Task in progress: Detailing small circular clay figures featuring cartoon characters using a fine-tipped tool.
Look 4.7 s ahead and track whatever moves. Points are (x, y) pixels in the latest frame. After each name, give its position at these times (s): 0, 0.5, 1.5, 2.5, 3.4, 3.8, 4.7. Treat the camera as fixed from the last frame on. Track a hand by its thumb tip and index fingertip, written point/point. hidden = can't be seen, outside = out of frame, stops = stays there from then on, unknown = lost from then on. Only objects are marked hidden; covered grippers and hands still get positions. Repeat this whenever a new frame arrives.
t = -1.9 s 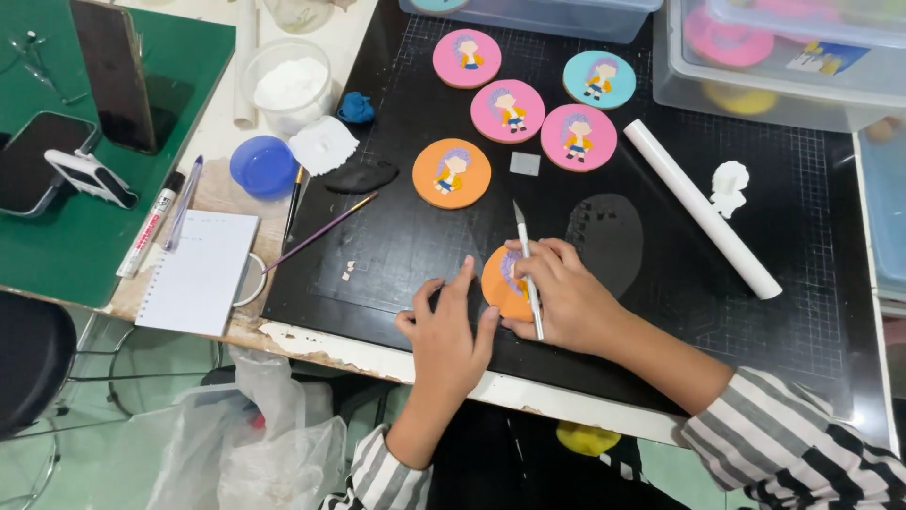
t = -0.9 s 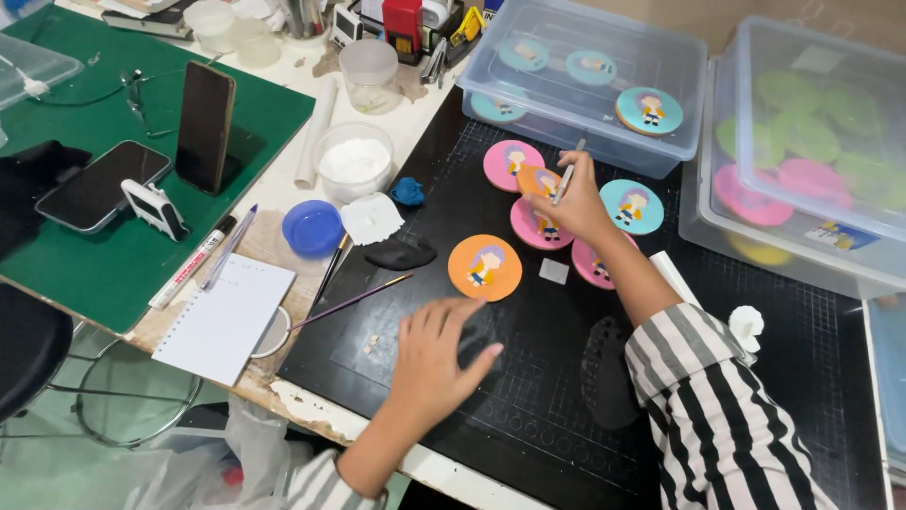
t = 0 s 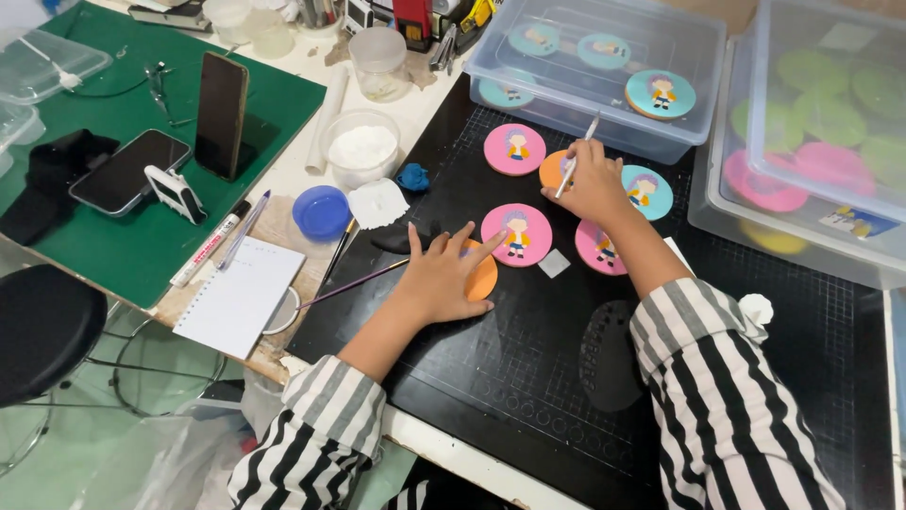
silver craft knife: (576, 159) (602, 184) (704, 399) (725, 374) (692, 378) (678, 386) (700, 353)
orange clay disc with cartoon girl: (463, 272) (494, 330) (518, 339) stops
left hand: (488, 307)/(503, 235) (514, 370)/(545, 296) (574, 421)/(564, 360) (605, 467)/(559, 454) (598, 424)/(597, 409) (598, 426)/(599, 406) (591, 427)/(600, 409)
right hand: (545, 193)/(569, 158) (571, 196)/(587, 179) (678, 398)/(682, 388) (706, 352)/(706, 349) (639, 378)/(655, 375) (629, 382)/(654, 378) (655, 347)/(673, 344)

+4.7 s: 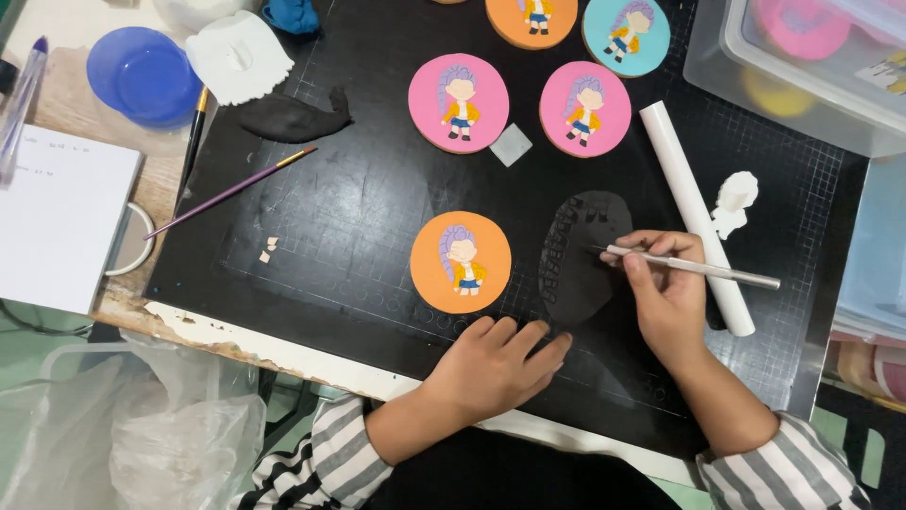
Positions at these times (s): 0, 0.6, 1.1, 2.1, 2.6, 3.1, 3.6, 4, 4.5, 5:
silver craft knife: (685, 265) (661, 281) (648, 295) (645, 294) (652, 270) (641, 214) (628, 195) (633, 204) (660, 244) (646, 252)
right hand: (632, 257)/(653, 254) (610, 267)/(636, 269) (596, 277)/(621, 281) (595, 275)/(617, 280) (599, 263)/(618, 265) (603, 236)/(642, 167) (598, 225)/(622, 167) (592, 234)/(618, 187) (608, 249)/(643, 229) (592, 255)/(627, 225)

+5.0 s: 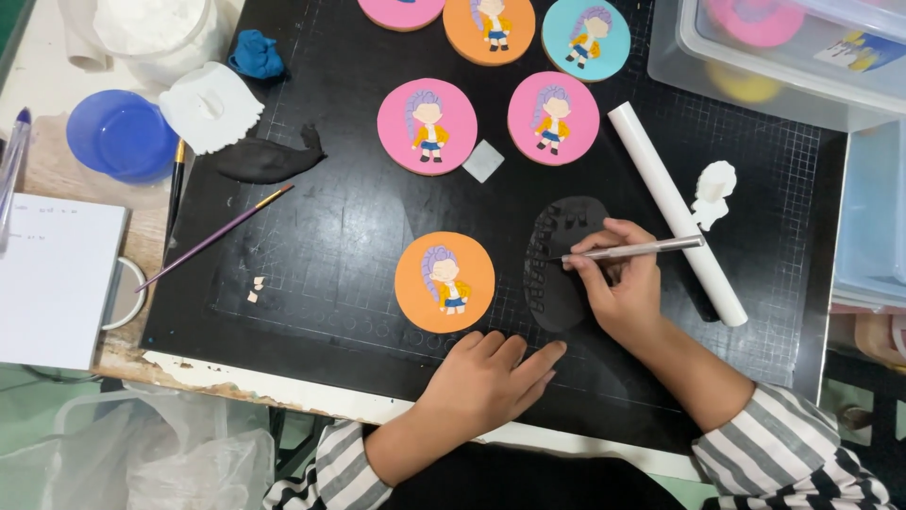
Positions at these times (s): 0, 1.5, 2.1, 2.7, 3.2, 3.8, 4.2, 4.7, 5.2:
silver craft knife: (628, 251) (627, 246) (620, 264) (620, 270) (618, 274) (648, 261) (612, 233) (593, 239) (590, 240)
left hand: (548, 367)/(557, 345) (550, 368)/(543, 354) stops
right hand: (577, 258)/(606, 226) (578, 254)/(628, 193) (565, 262)/(587, 250) (568, 266)/(594, 255) (564, 269)/(589, 259) (590, 255)/(610, 256) (568, 254)/(590, 226) (554, 254)/(579, 227) (551, 256)/(575, 230)

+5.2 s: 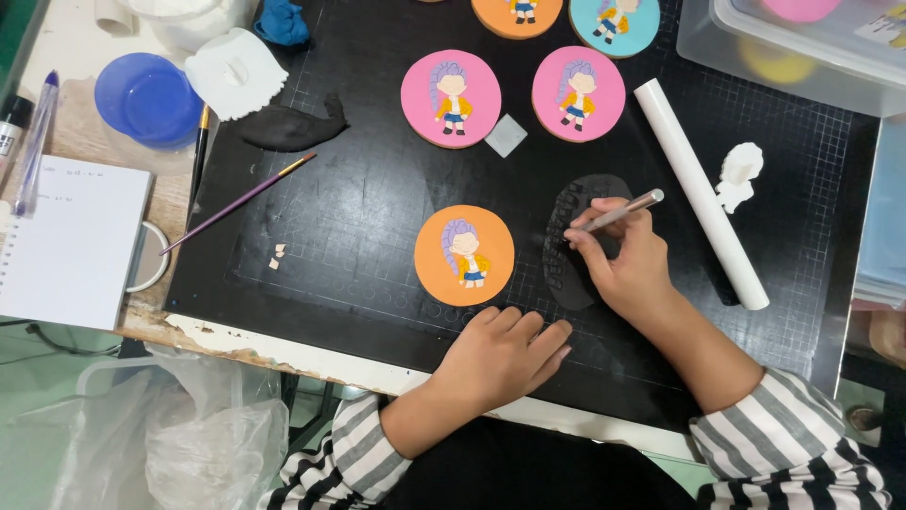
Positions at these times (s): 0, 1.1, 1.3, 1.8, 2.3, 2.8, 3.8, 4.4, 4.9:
silver craft knife: (613, 215) (580, 312) (573, 314) (582, 320) (604, 314) (636, 289) (656, 313) (532, 374) (528, 373)
left hand: (559, 349)/(561, 331) (569, 342)/(561, 326) (569, 339)/(552, 331) (567, 334)/(560, 321) (566, 337)/(560, 324) (565, 337)/(559, 327) (540, 342)/(533, 327) (462, 326)/(466, 316) (458, 327)/(478, 292)
right hand: (572, 231)/(598, 205) (581, 308)/(570, 298) (578, 306)/(564, 301) (584, 307)/(572, 300) (583, 308)/(583, 293) (615, 291)/(621, 277) (632, 315)/(641, 303) (520, 367)/(528, 370) (515, 373)/(516, 366)

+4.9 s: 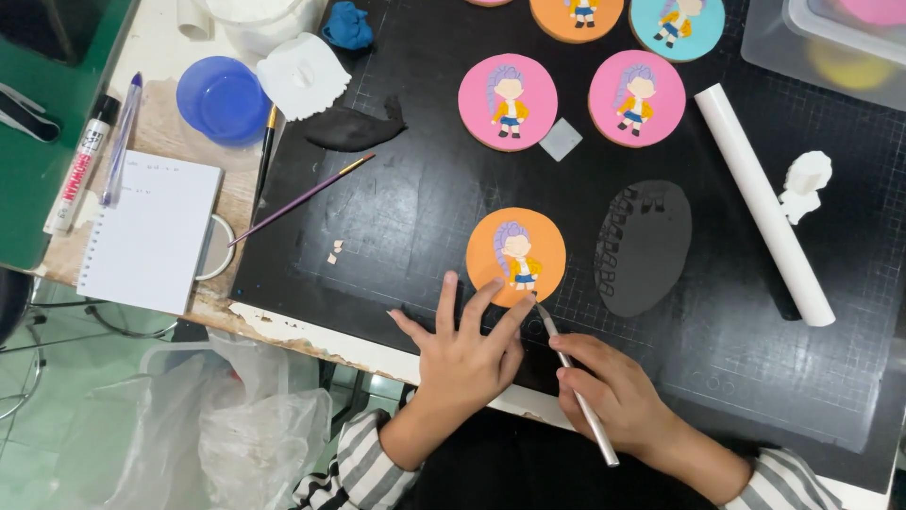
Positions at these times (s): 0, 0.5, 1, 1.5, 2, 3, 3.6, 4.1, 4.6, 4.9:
silver craft knife: (576, 380) (610, 390) (599, 378) (602, 383) (598, 377) (593, 376) (593, 375) (597, 375) (658, 338) (644, 346)
left hand: (507, 330)/(530, 297) (507, 327)/(520, 308) (509, 328)/(523, 299) (510, 327)/(521, 299) (510, 329)/(523, 301) (512, 327)/(524, 294) (513, 328)/(524, 294) (514, 327)/(531, 291) (540, 352)/(529, 322) (546, 367)/(544, 360)
right hand: (563, 379)/(565, 372) (592, 388)/(596, 379) (584, 377)/(584, 367) (584, 381)/(586, 377) (584, 377)/(586, 370) (577, 374)/(583, 372) (578, 373)/(581, 366) (580, 372)/(581, 362) (650, 344)/(651, 333) (636, 350)/(641, 348)

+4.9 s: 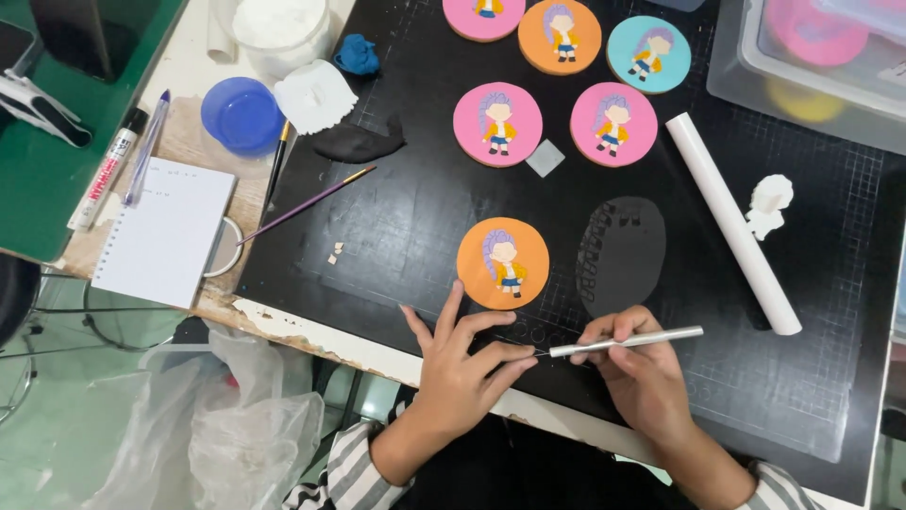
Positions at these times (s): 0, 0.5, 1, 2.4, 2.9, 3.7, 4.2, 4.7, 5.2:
silver craft knife: (620, 341) (616, 334) (600, 340) (623, 322) (618, 334) (565, 336) stops
left hand: (529, 359)/(527, 353) (490, 316)/(514, 301) (486, 312)/(515, 295) (485, 308)/(517, 293) (519, 322)/(517, 320) (529, 336)/(490, 340) stops
right hand: (613, 345)/(618, 343) (574, 327)/(604, 325) (560, 326)/(585, 333) (583, 312)/(608, 310) (580, 333)/(598, 325) (548, 345)/(548, 334) (546, 346)/(544, 330) (543, 349)/(542, 332) (544, 352)/(532, 322)

